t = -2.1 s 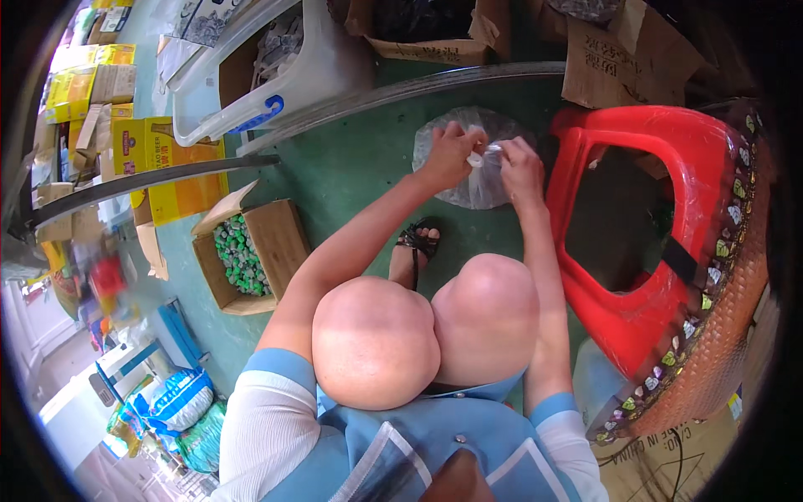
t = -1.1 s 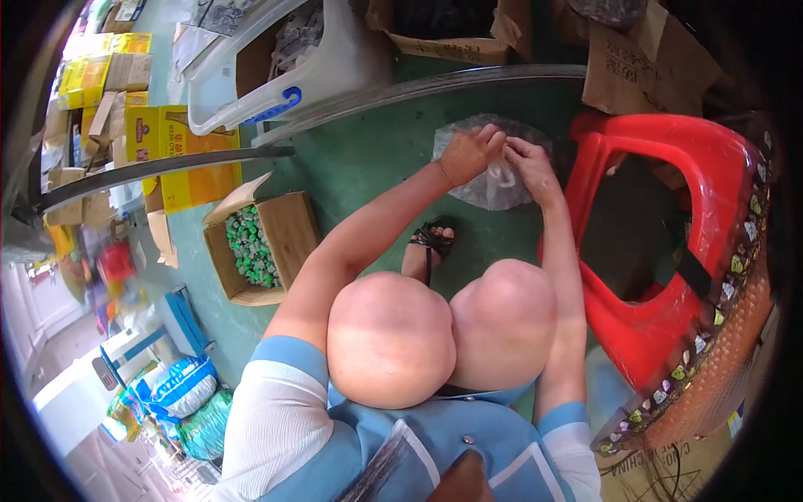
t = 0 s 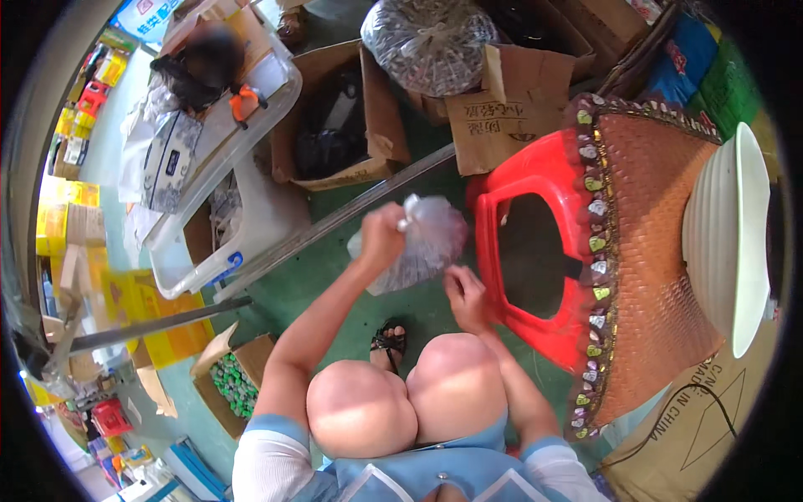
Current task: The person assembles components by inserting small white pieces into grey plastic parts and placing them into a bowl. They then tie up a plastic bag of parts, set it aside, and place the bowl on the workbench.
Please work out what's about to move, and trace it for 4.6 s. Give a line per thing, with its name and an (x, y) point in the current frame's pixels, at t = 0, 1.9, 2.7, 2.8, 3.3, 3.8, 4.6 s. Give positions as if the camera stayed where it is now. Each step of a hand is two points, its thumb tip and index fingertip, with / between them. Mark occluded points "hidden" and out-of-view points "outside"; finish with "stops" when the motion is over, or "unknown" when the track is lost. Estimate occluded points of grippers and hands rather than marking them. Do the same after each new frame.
clear plastic bag of parts: (417, 245) (421, 29) (420, 89) stops
left hand: (398, 223)/(400, 222) (417, 67)/(417, 75) (366, 273)/(368, 271) (354, 316)/(355, 314) (368, 326)/(365, 324) (348, 317)/(347, 317) (353, 301)/(348, 298)
right hand: (444, 283)/(445, 277) (470, 335)/(467, 333) (474, 332)/(471, 331) stops

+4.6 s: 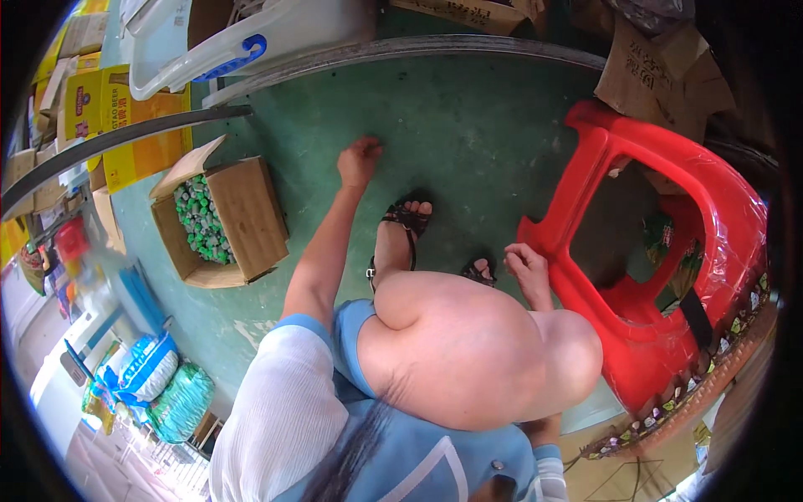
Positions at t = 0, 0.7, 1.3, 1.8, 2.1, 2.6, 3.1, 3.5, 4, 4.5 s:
left hand: (378, 149)/(373, 144) (340, 156)/(344, 153) (314, 77)/(311, 75) (325, 68)/(318, 70) (338, 74)/(338, 70) (340, 59)/(328, 62) (313, 153)/(311, 151) (139, 93)/(149, 89) (163, 12)/(178, 5) (525, 244)/(515, 214)

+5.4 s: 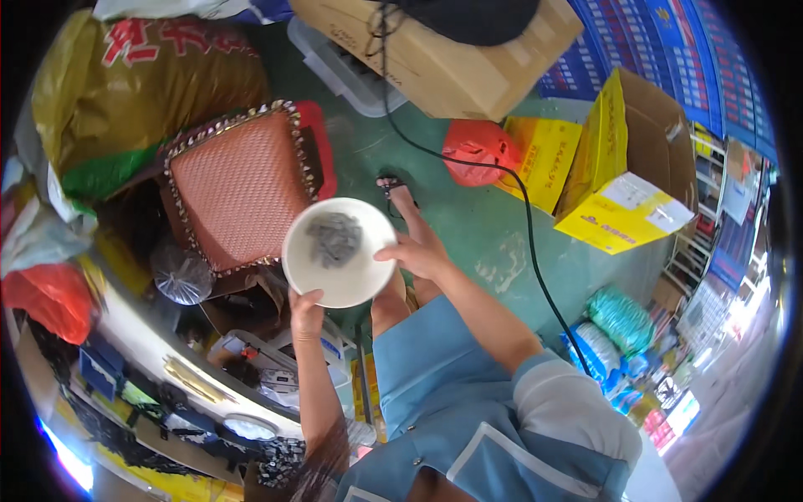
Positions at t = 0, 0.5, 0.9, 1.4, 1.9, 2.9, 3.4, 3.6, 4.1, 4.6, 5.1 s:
white bowl: (339, 252) (506, 207) (519, 232) (506, 194) (493, 159) (426, 268) (187, 334) (129, 374) (67, 370) (85, 364) (73, 373)
bunch of grey plastic parts: (334, 238) (472, 204) (507, 236) (493, 192) hidden hidden hidden hidden hidden hidden hidden
left hand: (320, 292)/(306, 258) (472, 219)/(466, 195) (487, 173)/(484, 160) (474, 218)/(477, 215) (487, 209)/(491, 205) (413, 310)/(405, 304) (345, 393)/(344, 384) (308, 415)/(309, 406) (139, 400)/(141, 396) (51, 314)/(51, 315) (52, 319)/(50, 317)
right hand: (383, 246)/(379, 210) (512, 227)/(507, 217) (531, 247)/(531, 243) (521, 209)/(529, 200) (493, 165)/(502, 149) (452, 243)/(443, 236) (208, 284)/(205, 278) (143, 337)/(142, 329) (69, 341)/(70, 334) (85, 331)/(86, 321) (74, 342)/(75, 335)

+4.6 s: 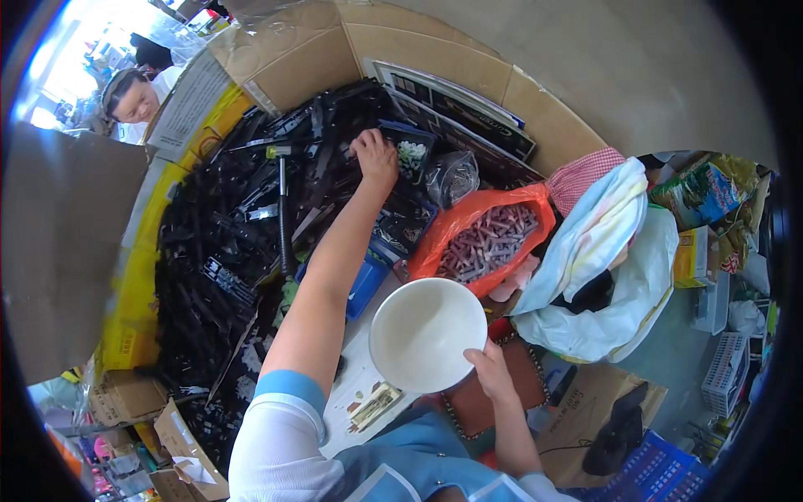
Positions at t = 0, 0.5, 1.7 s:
white bowl: (428, 335) (404, 299) (385, 140)
left hand: (386, 153)/(380, 145) (372, 143)/(372, 137) (351, 125)/(338, 99)
right hand: (469, 350)/(462, 333) (449, 319)/(441, 302) (393, 172)/(379, 178)

